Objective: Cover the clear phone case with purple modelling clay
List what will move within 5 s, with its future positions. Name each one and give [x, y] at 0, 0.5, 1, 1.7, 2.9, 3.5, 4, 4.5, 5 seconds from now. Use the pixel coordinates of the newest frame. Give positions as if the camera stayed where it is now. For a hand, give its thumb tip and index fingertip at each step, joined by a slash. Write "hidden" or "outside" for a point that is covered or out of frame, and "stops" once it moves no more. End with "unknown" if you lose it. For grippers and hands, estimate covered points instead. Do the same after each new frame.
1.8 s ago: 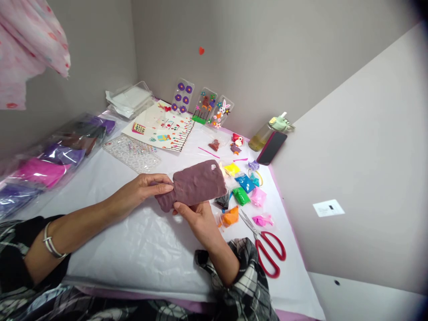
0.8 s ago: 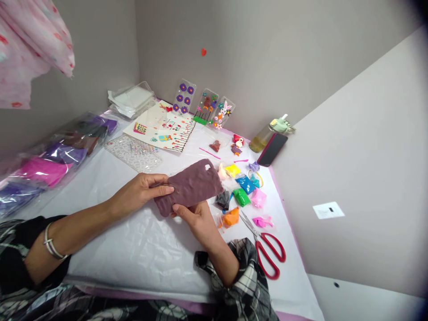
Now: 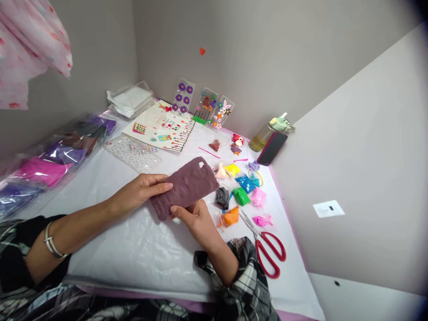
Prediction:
phone case covered in purple clay: [185, 187] [189, 186] [188, 186] [189, 186] [194, 184] [192, 185] [195, 183] stops
left hand: [177, 187]/[179, 191] [174, 185]/[164, 192] [173, 183]/[164, 193] [175, 184]/[175, 189] [175, 187]/[172, 189] [174, 183]/[170, 189] [168, 171]/[173, 183] [168, 169]/[172, 184] [170, 178]/[167, 184]
right hand: [169, 206]/[170, 211] [172, 204]/[174, 204] [171, 204]/[174, 205] [172, 205]/[174, 206] [178, 201]/[178, 203] [177, 202]/[178, 204] [180, 199]/[179, 202] [181, 199]/[179, 199] [181, 197]/[180, 202]

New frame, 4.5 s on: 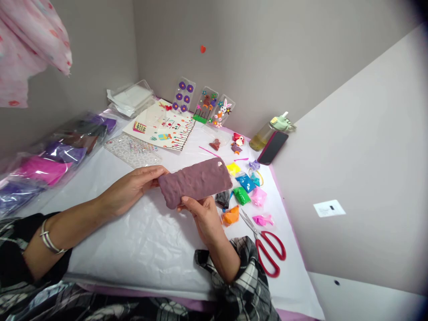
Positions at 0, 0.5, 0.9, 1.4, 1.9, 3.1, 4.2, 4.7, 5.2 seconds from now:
phone case covered in purple clay: [196, 182] [197, 181] [198, 180] [197, 181] [196, 181] [192, 183] [189, 185] [186, 187] [184, 188]
left hand: [168, 168]/[172, 182] [170, 177]/[167, 183] [167, 167]/[170, 180] [167, 170]/[167, 182] [168, 172]/[165, 181] [173, 179]/[170, 184] [173, 180]/[169, 188] [173, 181]/[170, 187] [176, 183]/[171, 189]
right hand: [181, 198]/[180, 198] [181, 196]/[181, 201] [183, 196]/[182, 199] [182, 197]/[180, 200] [180, 198]/[180, 199] [177, 200]/[179, 207] [174, 203]/[176, 207] [171, 206]/[174, 209] [171, 208]/[173, 210]

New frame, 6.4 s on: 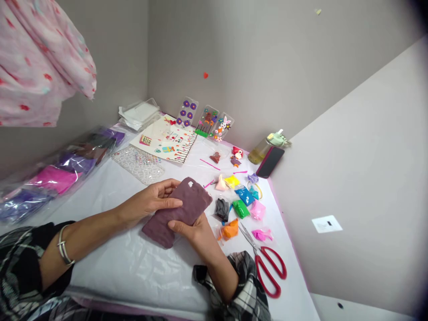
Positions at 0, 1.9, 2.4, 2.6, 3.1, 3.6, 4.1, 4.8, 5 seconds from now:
phone case covered in purple clay: [177, 212] [172, 184] [171, 192] [173, 200] [167, 209] [167, 215] [167, 215] [196, 178] [229, 168]
left hand: [184, 200]/[188, 191] [173, 167]/[175, 171] [173, 173]/[171, 171] [177, 180]/[174, 175] [174, 183]/[183, 170] [200, 207]/[210, 187] [172, 152]/[176, 166] [184, 167]/[173, 159] [213, 157]/[194, 150]

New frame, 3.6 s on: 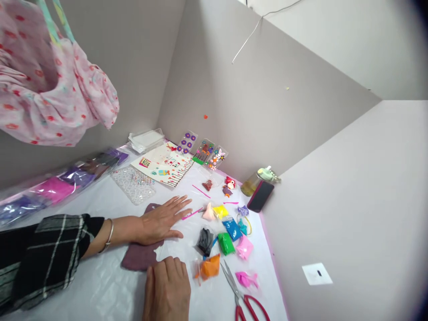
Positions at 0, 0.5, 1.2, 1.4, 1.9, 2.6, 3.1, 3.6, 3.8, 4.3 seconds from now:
phone case covered in purple clay: [146, 237] [146, 237] [180, 203] [205, 197] [222, 186] [189, 191] stops
left hand: [183, 235]/[196, 214] [164, 177]/[166, 189] [170, 191]/[164, 182] [193, 186]/[181, 178] [219, 170]/[225, 144] [200, 181]/[202, 182] [201, 184]/[200, 184] [198, 185]/[203, 181] [198, 180]/[201, 176] [203, 180]/[201, 183]
right hand: [161, 271]/[150, 279] [171, 266]/[164, 255] [209, 219]/[204, 203] [228, 223]/[220, 207] [259, 184]/[245, 178] [232, 183]/[226, 182] [229, 181]/[223, 183] [203, 193]/[206, 175] [204, 186]/[208, 173] [202, 184]/[205, 174]

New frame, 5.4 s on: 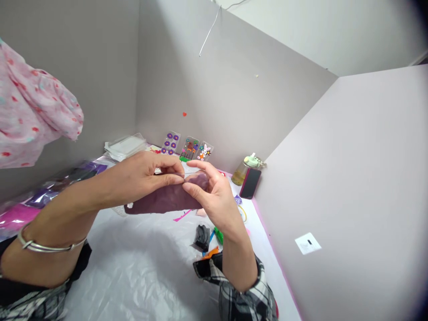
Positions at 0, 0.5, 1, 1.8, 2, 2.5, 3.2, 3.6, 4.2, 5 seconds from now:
left hand: [187, 177]/[183, 185] [181, 186]/[184, 178] [184, 181]/[184, 182] [184, 185]/[183, 189] [184, 181]/[179, 185] [181, 182]/[175, 192] [179, 184]/[176, 196] [182, 184]/[179, 193] [183, 182]/[180, 190] [182, 183]/[175, 194]
right hand: [182, 186]/[185, 165] [183, 185]/[188, 160] [184, 184]/[187, 160] [187, 180]/[191, 160] [184, 183]/[189, 161] [184, 187]/[185, 164] [183, 187]/[183, 167] [179, 188]/[184, 164] [194, 181]/[192, 167] [187, 189]/[187, 170]

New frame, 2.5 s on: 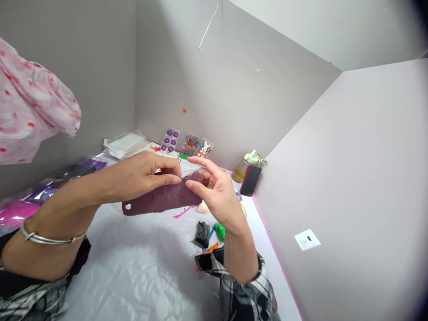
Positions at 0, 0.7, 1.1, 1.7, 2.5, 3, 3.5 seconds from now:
right hand: [185, 183]/[186, 160] [184, 183]/[184, 164] [180, 185]/[185, 161] [195, 178]/[193, 164] [188, 186]/[187, 166] [185, 191]/[185, 166] [189, 182]/[187, 167]

